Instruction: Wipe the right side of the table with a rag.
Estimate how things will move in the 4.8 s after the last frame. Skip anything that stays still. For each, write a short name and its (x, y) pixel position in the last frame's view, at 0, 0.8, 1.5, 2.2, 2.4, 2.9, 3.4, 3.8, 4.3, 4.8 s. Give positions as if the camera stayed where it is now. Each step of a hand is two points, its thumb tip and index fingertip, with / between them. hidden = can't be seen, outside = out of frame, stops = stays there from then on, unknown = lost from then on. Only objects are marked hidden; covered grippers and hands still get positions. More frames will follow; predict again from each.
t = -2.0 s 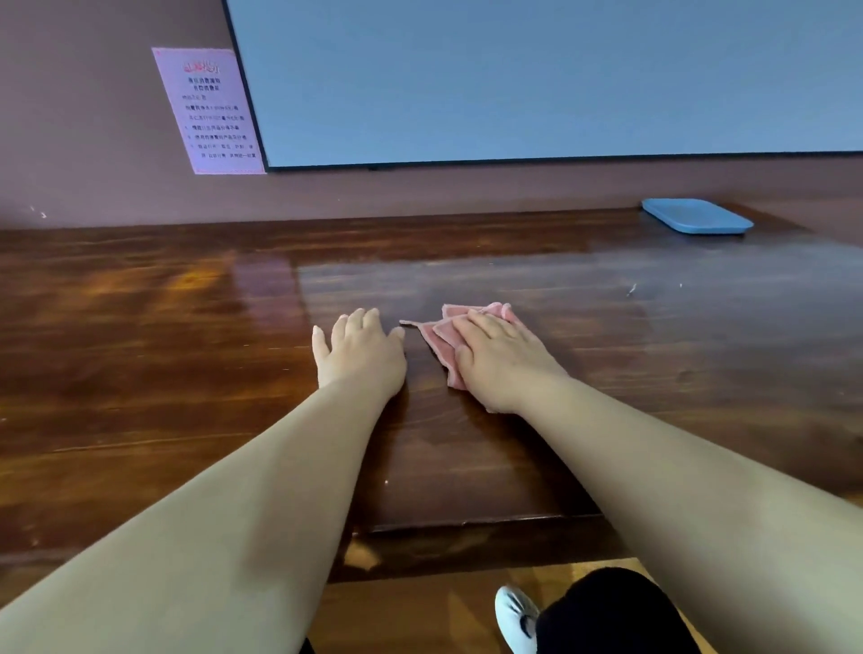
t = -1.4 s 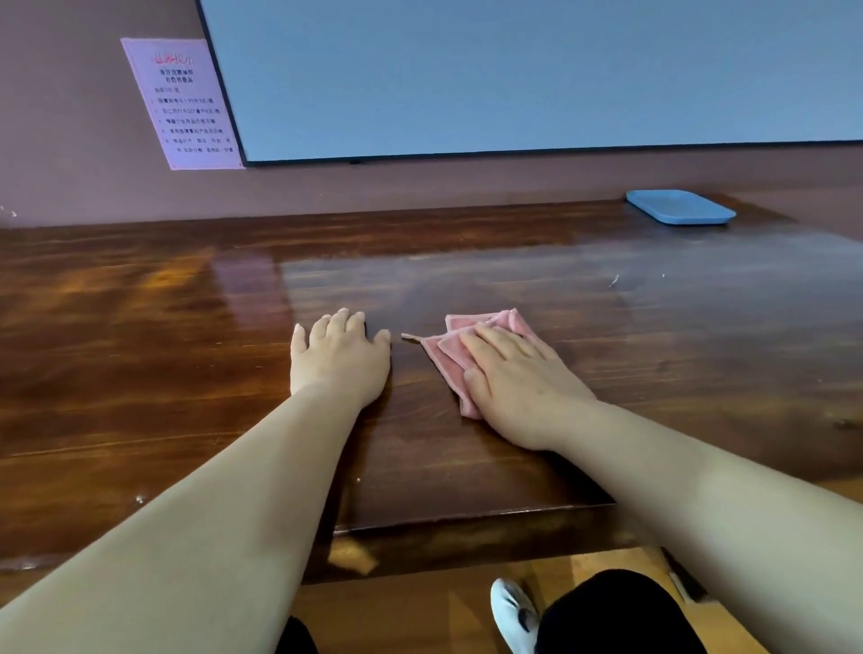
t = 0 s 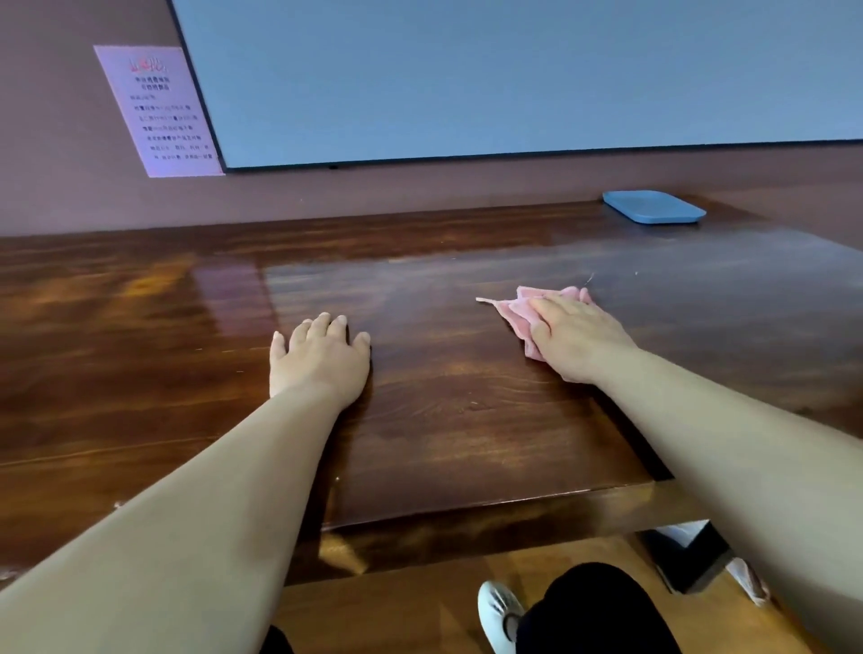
pink rag: (547, 320) (564, 358) (552, 408) (531, 423) (513, 398) (476, 417) (448, 434) (424, 433) (365, 418) (307, 436)
left hand: (360, 329)/(338, 311) (360, 330)/(338, 311) (359, 331)/(335, 317) (359, 331)/(338, 317) (363, 331)/(339, 314) (271, 343)/(250, 327) (270, 352)/(254, 336) (269, 351)/(254, 334) (255, 344)/(243, 322) (125, 375)/(106, 363)
right hand: (541, 313)/(521, 321) (556, 350)/(525, 345) (532, 398)/(509, 369) (499, 422)/(476, 383) (479, 388)/(462, 351) (442, 419)/(416, 378) (409, 436)/(387, 391) (377, 436)/(361, 390) (310, 421)/(301, 378) (253, 450)/(233, 405)

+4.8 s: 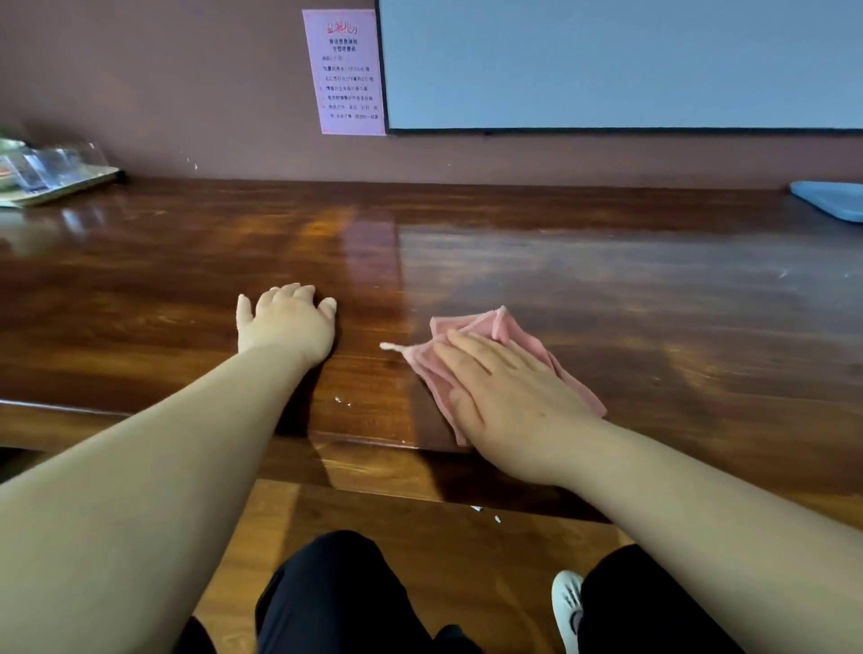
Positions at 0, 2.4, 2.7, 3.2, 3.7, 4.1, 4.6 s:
pink rag: (494, 376) (403, 374) (473, 376) (625, 393) (764, 388) (809, 392) (798, 385)
left hand: (325, 298)/(305, 287) (332, 279)/(335, 273) (410, 287)/(411, 279) (519, 294)/(520, 288) (601, 312)/(581, 299) (606, 313)/(582, 293) (637, 284)/(610, 261)
right hand: (450, 378)/(426, 337) (375, 380)/(343, 341) (449, 378)/(410, 339) (592, 386)/(560, 340) (724, 370)/(690, 335) (777, 377)/(728, 354) (768, 365)/(726, 330)

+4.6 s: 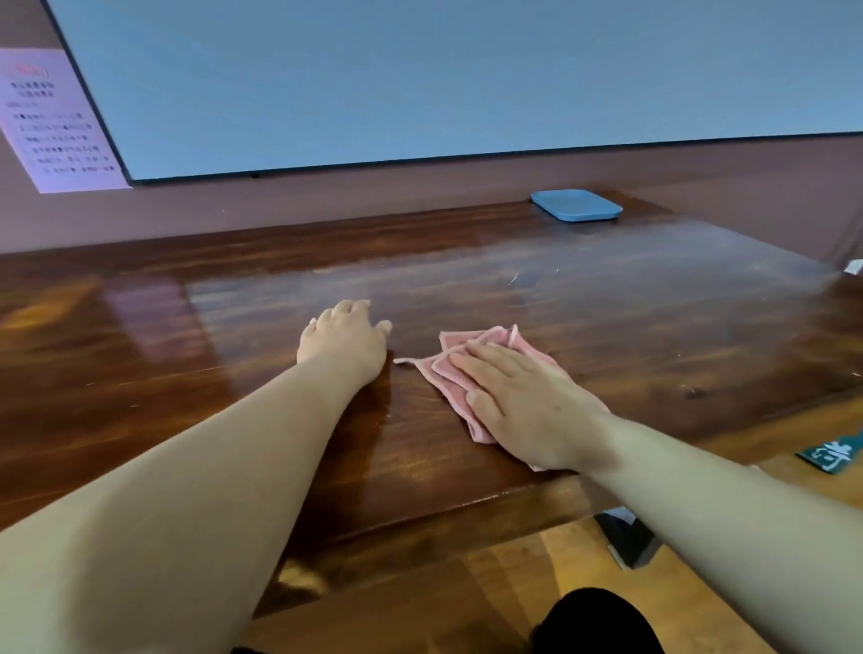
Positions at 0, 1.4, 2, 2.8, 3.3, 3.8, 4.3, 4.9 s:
pink rag: (503, 386) (455, 302) (478, 295) (533, 281) (518, 265) (498, 237) (486, 218) (494, 215)
left hand: (382, 317)/(362, 296) (383, 306)/(365, 287) (383, 310)/(355, 291) (472, 296)/(437, 278) (461, 274)/(432, 256) (456, 251)/(429, 241) (464, 246)/(429, 250) (465, 246)/(434, 240)
right hand: (474, 376)/(449, 348) (439, 305)/(425, 288) (466, 295)/(449, 305) (528, 299)/(504, 269) (525, 276)/(497, 266) (505, 244)/(484, 235) (488, 222)/(474, 213) (494, 222)/(483, 211)

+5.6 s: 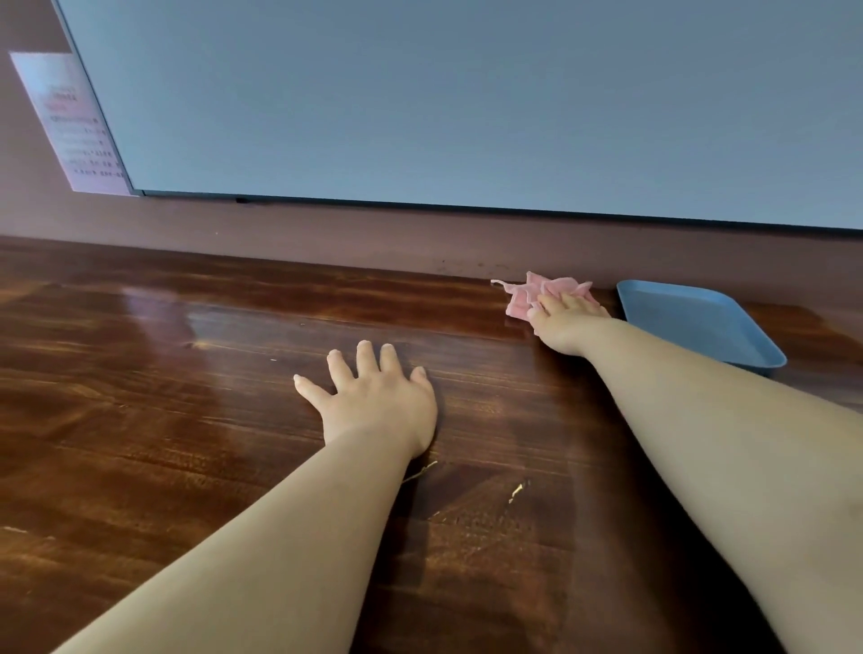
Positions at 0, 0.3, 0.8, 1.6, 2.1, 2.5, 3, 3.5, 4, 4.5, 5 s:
pink rag: (552, 299) (558, 308) (568, 304) (569, 309) (565, 319) (571, 325) (583, 350) (590, 372) (595, 361) (596, 359) (587, 382)
right hand: (539, 301)/(546, 287) (545, 312)/(551, 295) (557, 305)/(571, 292) (557, 318)/(559, 299) (547, 314)/(534, 311) (554, 325)/(542, 321) (560, 357)/(542, 339) (584, 376)/(558, 348) (590, 368)/(560, 341) (575, 361)/(567, 337) (567, 393)/(550, 358)

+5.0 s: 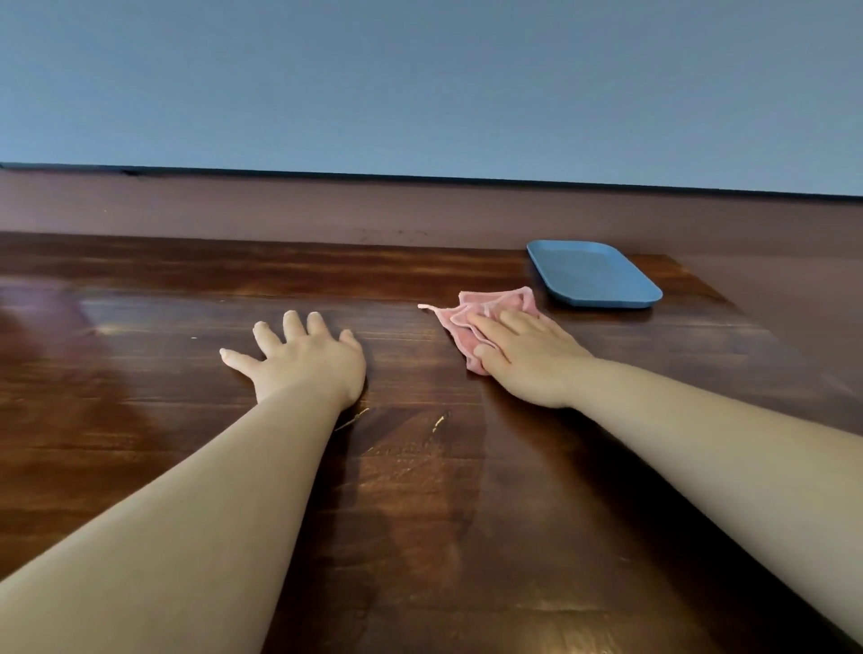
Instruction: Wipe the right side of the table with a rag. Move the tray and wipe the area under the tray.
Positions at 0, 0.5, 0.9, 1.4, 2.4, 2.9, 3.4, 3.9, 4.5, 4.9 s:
pink rag: (499, 329) (476, 320) (455, 321) (475, 304) (499, 356) (499, 356) (485, 325) (500, 296) (565, 279) (568, 273)
blue plastic tray: (593, 274) (593, 274) (593, 274) (593, 274) (446, 260) (378, 259) stops
left hand: (337, 329)/(309, 313) (338, 328)/(310, 316) (338, 328)/(309, 311) (338, 328)/(309, 312) (338, 325)/(308, 306) (338, 325)/(305, 289) (368, 306)/(352, 275) (453, 321)/(425, 295) (452, 320)/(436, 296) (453, 319)/(437, 296)
right hand: (482, 340)/(468, 312) (461, 324)/(447, 304) (441, 328)/(423, 310) (461, 308)/(452, 292) (465, 261)/(466, 263) (446, 293)/(445, 266) (472, 334)/(459, 306) (480, 315)/(476, 289) (556, 287)/(547, 276) (557, 280)/(551, 267)

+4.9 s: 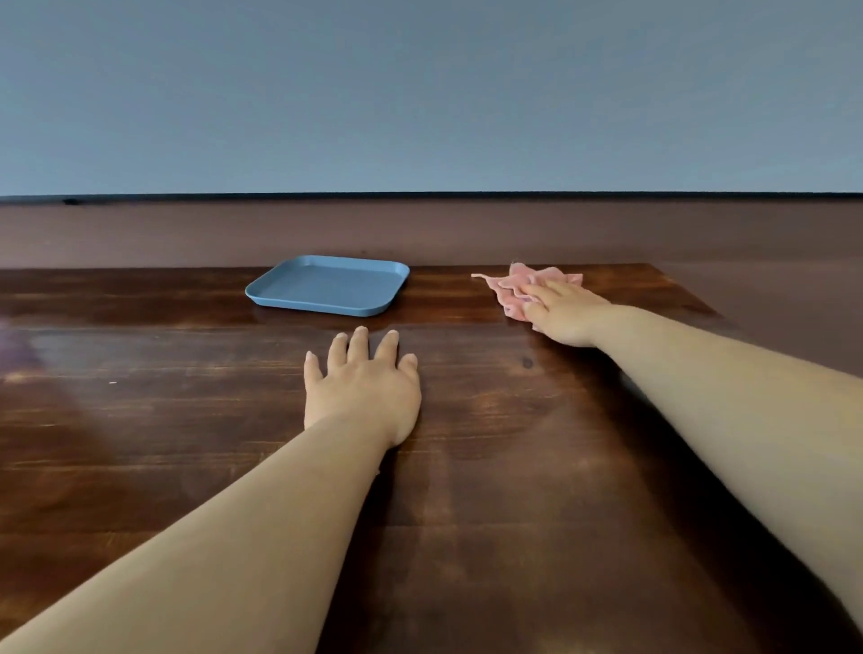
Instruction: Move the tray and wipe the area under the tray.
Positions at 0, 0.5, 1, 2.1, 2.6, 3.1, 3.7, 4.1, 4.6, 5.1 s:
pink rag: (537, 291) (561, 281) (564, 289) (638, 283) (653, 303) (629, 292) (614, 291) (625, 303) (614, 322) (637, 338)
right hand: (524, 299)/(520, 285) (544, 283)/(540, 266) (550, 296)/(547, 282) (618, 282)/(621, 271) (633, 305)/(630, 296) (612, 297)/(612, 290) (601, 295)/(596, 279) (609, 304)/(607, 293) (597, 331)/(591, 314) (629, 352)/(615, 331)

